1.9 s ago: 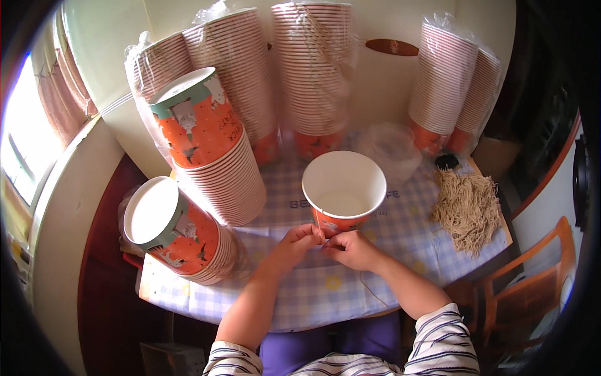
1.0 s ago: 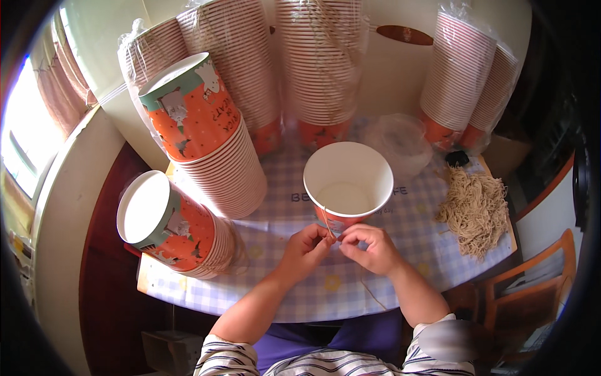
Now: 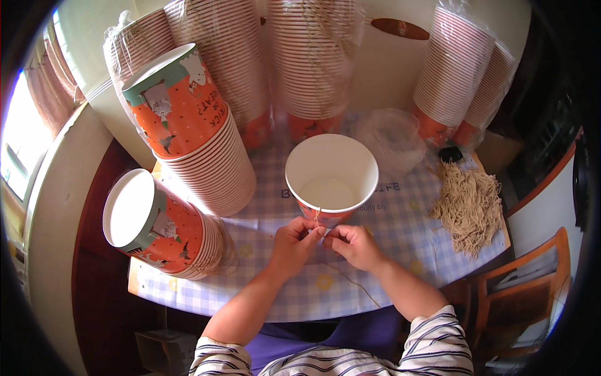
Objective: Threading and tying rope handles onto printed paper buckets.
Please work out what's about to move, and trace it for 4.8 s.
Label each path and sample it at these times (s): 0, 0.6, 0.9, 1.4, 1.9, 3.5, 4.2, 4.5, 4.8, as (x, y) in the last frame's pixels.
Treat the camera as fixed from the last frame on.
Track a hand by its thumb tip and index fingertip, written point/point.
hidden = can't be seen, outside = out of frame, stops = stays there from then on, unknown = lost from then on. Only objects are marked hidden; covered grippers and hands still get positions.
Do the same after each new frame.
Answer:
single orange paper bucket: (332, 180) (330, 180) (331, 180) (332, 179) (334, 179) (359, 237) (356, 233) (360, 232) (361, 235)
piece of twine: (321, 231) (322, 230) (324, 230) (325, 229) (330, 226) (334, 288) (330, 274) stops
tall stack of upside-down buckets: (193, 135) (193, 135) (193, 135) (193, 135) (193, 135) (193, 135) (186, 140) (192, 141) (223, 142)
left hand: (322, 229)/(322, 229) (321, 226)/(323, 228) (321, 226)/(324, 227) (326, 230)/(328, 227) (327, 228)/(330, 225) (331, 296)/(334, 297) (327, 280)/(330, 279) (319, 278)/(323, 276) (322, 279)/(326, 279)
right hand: (329, 238)/(326, 239) (326, 242)/(331, 227) (331, 234)/(335, 228) (333, 231)/(335, 230) (334, 226)/(330, 231) (383, 279)/(386, 272) (173, 116)/(164, 73) (170, 102)/(168, 88) (187, 97)/(193, 84)

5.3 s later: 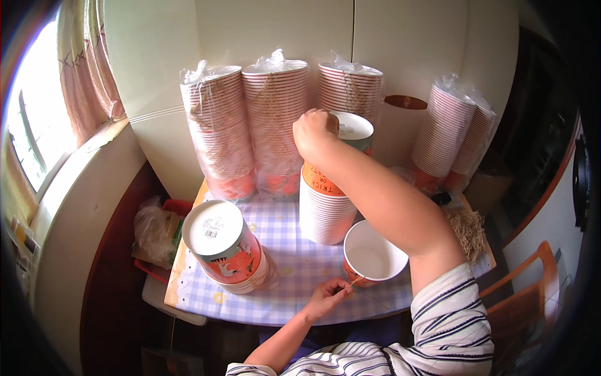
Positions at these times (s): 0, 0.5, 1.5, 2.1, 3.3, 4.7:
tall stack of upside-down buckets: (332, 186) (335, 177) (398, 167) stops
empty clear plastic bag: (402, 176) (402, 176) (402, 176) (419, 197) (477, 73) (468, 82)
right hand: (311, 140)/(312, 134) (303, 213)/(299, 199) (396, 202)/(403, 203) (412, 202)/(417, 198) (471, 82)/(475, 78) (411, 154)/(421, 130)

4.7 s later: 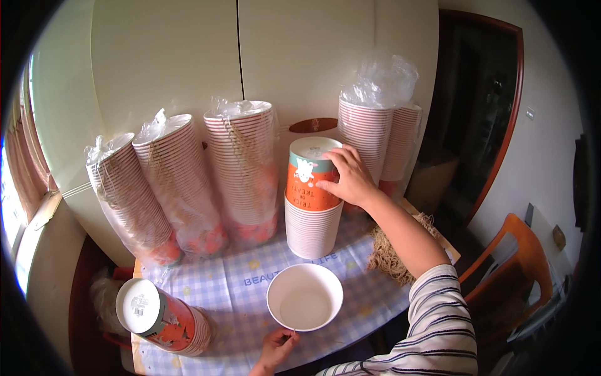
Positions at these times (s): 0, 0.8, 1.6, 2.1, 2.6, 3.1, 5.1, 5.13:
single orange paper bucket: (304, 297) (304, 298) (299, 293) (301, 300) (311, 292) (297, 313) (299, 303) (299, 303)
piece of twine: (293, 334) (294, 334) (299, 328) stops
tall stack of upside-down buckets: (314, 200) (331, 191) (327, 193) stops
short stack of upside-down buckets with handles: (163, 319) (163, 319) (158, 309) (185, 297) (242, 255) (224, 272) (229, 257) (229, 257)
left hand: (297, 337)/(296, 335) (298, 336)/(297, 335) (295, 332)/(294, 331) (304, 331)/(303, 330) (310, 335)/(305, 322) (306, 333)/(304, 335) stops
right hand: (322, 184)/(328, 155) (356, 169)/(352, 142) (143, 356)/(129, 342) (172, 329)/(165, 321) (218, 280)/(214, 272) (209, 280)/(203, 257) (250, 243)/(238, 233) (249, 243)/(238, 233)

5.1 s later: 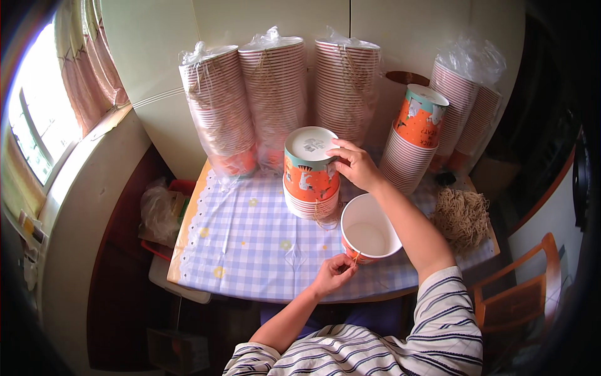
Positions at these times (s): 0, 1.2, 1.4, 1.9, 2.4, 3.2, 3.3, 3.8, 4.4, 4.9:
single orange paper bucket: (369, 230) (386, 220) (397, 204) stops
piece of twine: (355, 261) (367, 257) (384, 239) (381, 232) (379, 235) (379, 228) (378, 229) (381, 235) stops
left hand: (355, 267)/(352, 269) (366, 260)/(364, 262) (381, 245)/(381, 246) (375, 237)/(377, 238) (377, 238)/(379, 239) (369, 228)/(372, 229) (369, 228)/(373, 228) (372, 229)/(374, 231) (374, 230)/(376, 233) (380, 233)/(381, 234)
right hand: (336, 164)/(329, 152) (402, 246)/(403, 236) (415, 223)/(414, 214) (393, 238)/(394, 236) (385, 232)/(382, 234) (390, 227)/(383, 228) (381, 232)/(374, 233) (385, 238)/(385, 239) (380, 237)/(383, 233) (386, 235)/(387, 235)

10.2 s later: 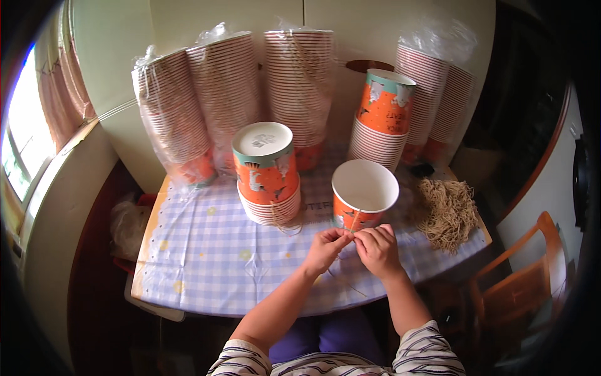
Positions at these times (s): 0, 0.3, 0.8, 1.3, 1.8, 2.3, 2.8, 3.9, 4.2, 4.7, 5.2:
piece of twine: (351, 232) (352, 234) (350, 227) (358, 227) (360, 227) (358, 217) (358, 221) (359, 221) (358, 220) (358, 222) (354, 223)
left hand: (349, 235)/(352, 236) (349, 235)/(351, 236) (347, 238)/(344, 213) (355, 233)/(359, 215) (356, 231)/(360, 219) (351, 224)/(352, 218) (358, 224)/(357, 226) (357, 228)/(355, 223) (356, 228)/(352, 224) (356, 223)/(355, 227) (352, 225)/(352, 227)
right hand: (357, 239)/(359, 235) (360, 237)/(361, 237) (360, 233)/(362, 231) (360, 231)/(364, 228) (363, 228)/(366, 226) (364, 220)/(366, 216) (363, 223)/(364, 218) (362, 225)/(363, 221) (360, 223)/(362, 219) (361, 226)/(357, 223) (361, 221)/(356, 222)

